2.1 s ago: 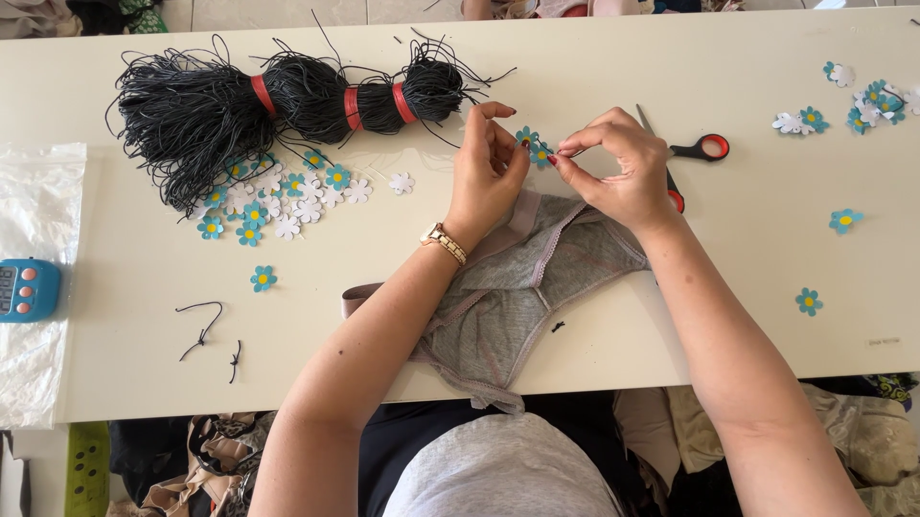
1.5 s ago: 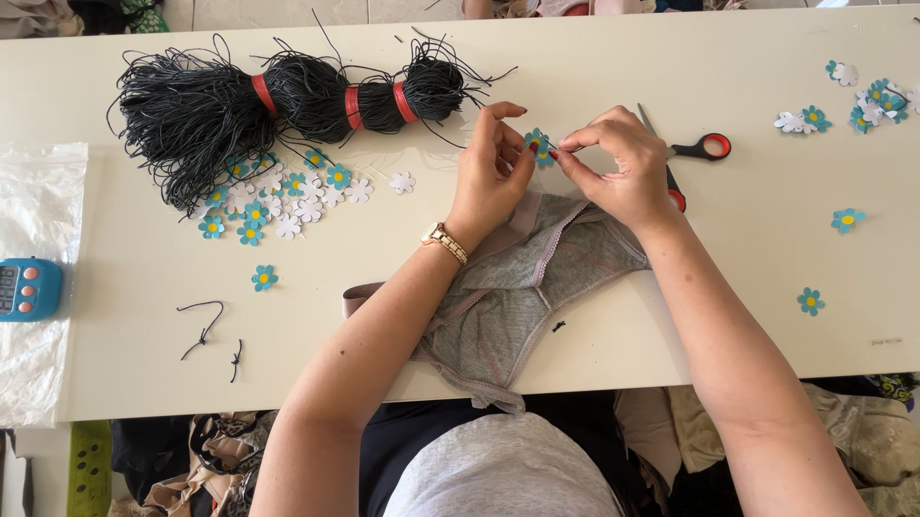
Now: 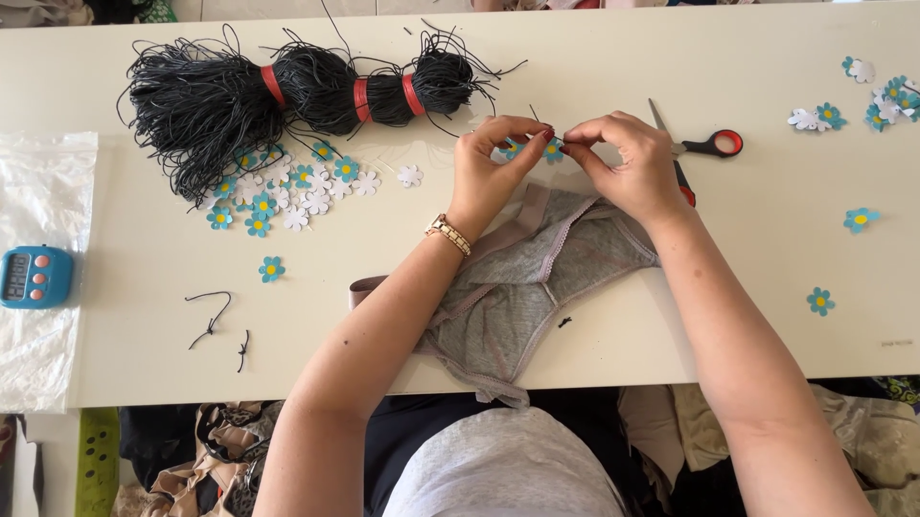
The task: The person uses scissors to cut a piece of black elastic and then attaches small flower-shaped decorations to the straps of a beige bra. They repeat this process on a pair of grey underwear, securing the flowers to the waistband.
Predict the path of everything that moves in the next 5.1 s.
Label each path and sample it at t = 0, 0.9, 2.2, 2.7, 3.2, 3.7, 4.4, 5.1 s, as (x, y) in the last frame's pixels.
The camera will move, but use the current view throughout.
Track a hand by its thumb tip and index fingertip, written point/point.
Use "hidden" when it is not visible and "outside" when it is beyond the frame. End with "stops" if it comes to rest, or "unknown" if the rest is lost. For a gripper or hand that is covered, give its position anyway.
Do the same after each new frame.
short black elastic piece: (540, 124) (539, 125) (560, 134) (557, 135) (553, 131) (550, 131) (555, 137) (558, 138)
left hand: (546, 137)/(548, 131) (547, 127)/(548, 131) (553, 143)/(557, 146) (548, 148)/(552, 153) (545, 143)/(547, 150) (546, 136)/(548, 144) (547, 142)/(546, 143) (552, 150)/(552, 151)
right hand: (564, 139)/(569, 137) (567, 137)/(560, 151) (568, 134)/(569, 123) (623, 128)/(630, 107) (652, 214)/(642, 209) (604, 130)/(599, 121) (557, 146)/(560, 135) (553, 157)/(570, 134)

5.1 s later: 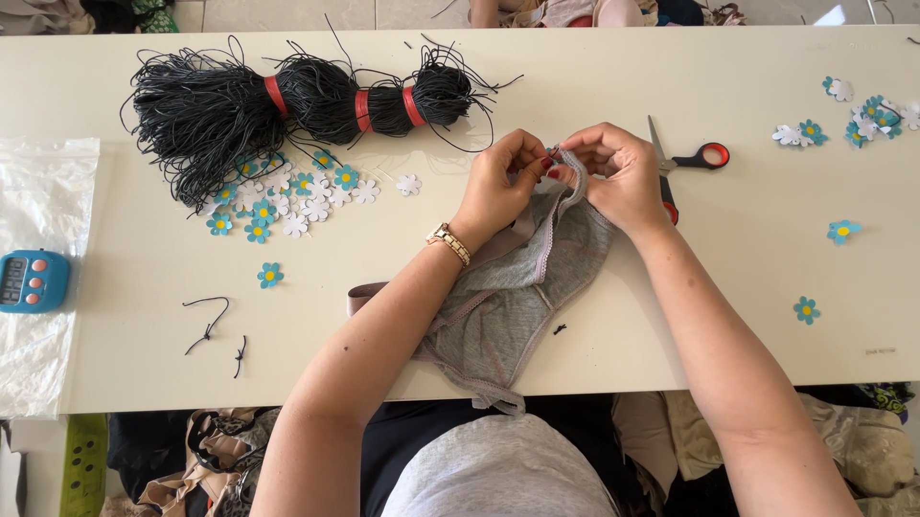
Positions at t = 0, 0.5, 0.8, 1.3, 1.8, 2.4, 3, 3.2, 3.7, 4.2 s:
left hand: (547, 161)/(547, 161) (549, 161)/(547, 163) (546, 157)/(543, 158) (545, 155)/(549, 152) (548, 153)/(548, 157) (555, 160)/(553, 160) (559, 166)/(555, 160) (559, 166)/(559, 159) (552, 159)/(555, 162) (560, 169)/(567, 160)
right hand: (548, 167)/(565, 145) (552, 165)/(565, 150) (563, 154)/(556, 149) (566, 151)/(564, 132) (578, 142)/(586, 124) (574, 143)/(591, 121) (564, 154)/(588, 130) (564, 151)/(585, 131) (569, 145)/(581, 132) (557, 156)/(575, 136)

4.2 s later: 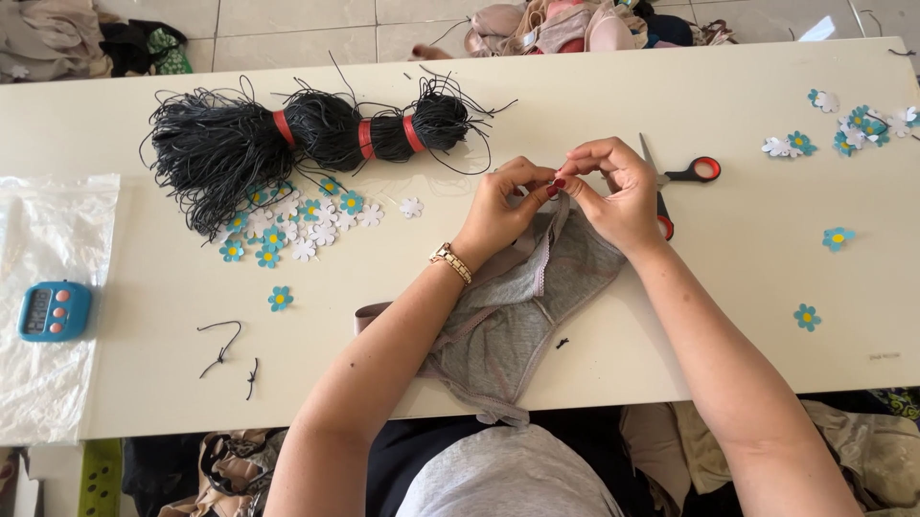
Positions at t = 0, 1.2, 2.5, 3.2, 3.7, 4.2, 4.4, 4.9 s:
left hand: (556, 188)/(562, 179) (534, 169)/(530, 150) (536, 169)/(534, 172) (542, 177)/(548, 172) (534, 170)/(538, 161) (537, 174)/(537, 177) (539, 175)/(539, 178) (542, 177)/(532, 168)
right hand: (552, 175)/(568, 156) (541, 170)/(546, 156) (548, 168)/(543, 161) (546, 180)/(552, 154) (541, 180)/(544, 172) (539, 187)/(537, 182) (536, 188)/(535, 183) (532, 202)/(533, 190)

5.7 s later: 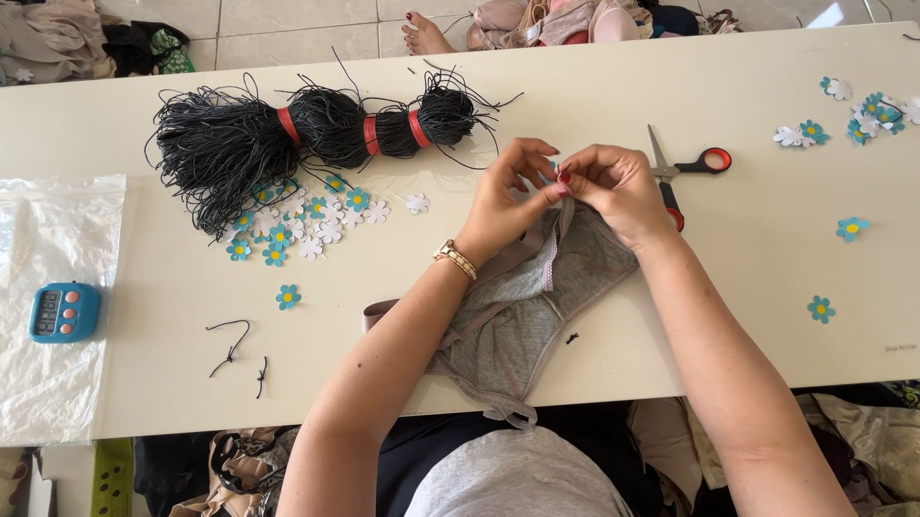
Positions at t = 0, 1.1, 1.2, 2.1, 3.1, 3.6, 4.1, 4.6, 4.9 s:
left hand: (571, 191)/(552, 153) (544, 175)/(541, 136) (547, 173)/(541, 139) (547, 178)/(540, 148) (541, 174)/(540, 154) (531, 174)/(531, 150) (535, 170)/(527, 147) (544, 166)/(528, 147) (552, 169)/(537, 151)
right hand: (552, 177)/(558, 169) (561, 166)/(558, 171) (561, 166)/(558, 172) (562, 166)/(561, 166) (561, 164)/(563, 167) (568, 166)/(570, 170) (562, 168)/(561, 169) (551, 178)/(557, 170) (548, 181)/(558, 169)

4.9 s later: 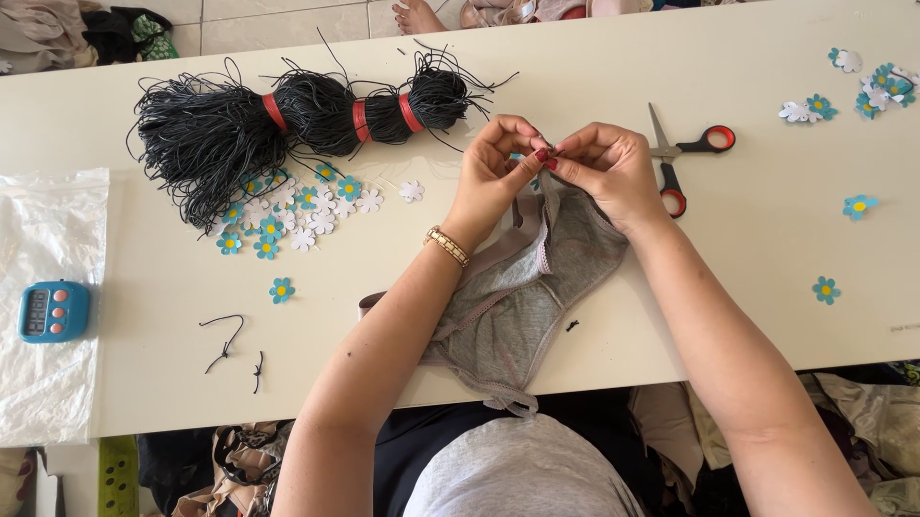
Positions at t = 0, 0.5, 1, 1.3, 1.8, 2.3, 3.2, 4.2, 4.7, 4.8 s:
left hand: (548, 151)/(533, 133) (546, 147)/(545, 148) (538, 146)/(540, 151) (543, 148)/(540, 142) (548, 153)/(533, 135) (546, 152)/(525, 133) (553, 170)/(540, 128) (547, 168)/(537, 132) stops
right hand: (544, 163)/(555, 151) (544, 158)/(554, 146) (546, 147)/(553, 141) (549, 150)/(549, 140) (552, 150)/(554, 143) (550, 154)/(548, 148) (544, 158)/(549, 154) (555, 160)/(553, 161) (564, 152)/(559, 155) (567, 149)/(559, 153)

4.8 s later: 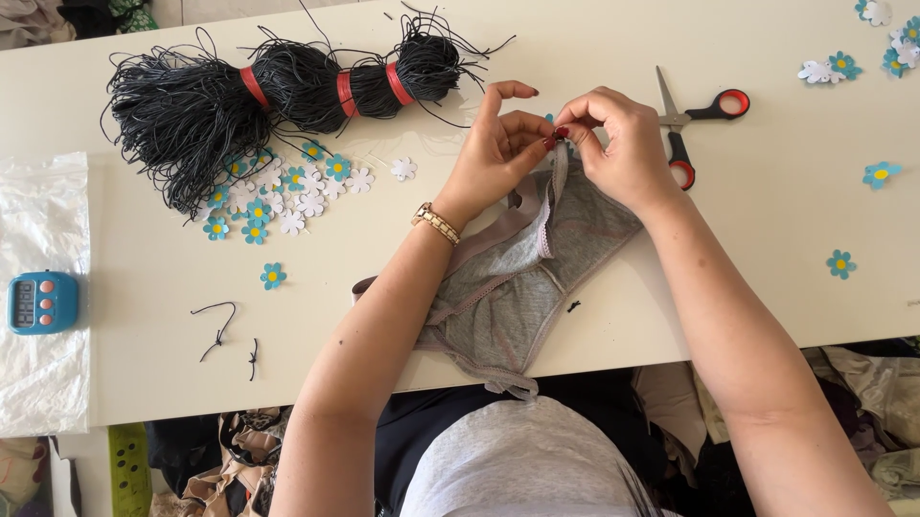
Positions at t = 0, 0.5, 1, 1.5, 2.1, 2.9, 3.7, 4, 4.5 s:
grey bra: (523, 264) (523, 265) (523, 264) (523, 265) (523, 265) (522, 264) (519, 264) (508, 275) (507, 268)
left hand: (546, 144)/(533, 101) (539, 138)/(529, 102) (543, 141)/(532, 105) (545, 141)/(525, 109) (543, 140)/(520, 114) (532, 138)/(512, 113) (475, 97)/(471, 78) (420, 90)/(407, 57) (476, 157)/(515, 112)
right hand: (569, 119)/(560, 124) (572, 120)/(560, 125) (569, 118)/(559, 126) (566, 122)/(556, 128) (566, 124)/(559, 130) (568, 119)/(571, 127) (554, 199)/(540, 147) (521, 310)/(473, 229) (533, 261)/(519, 240)

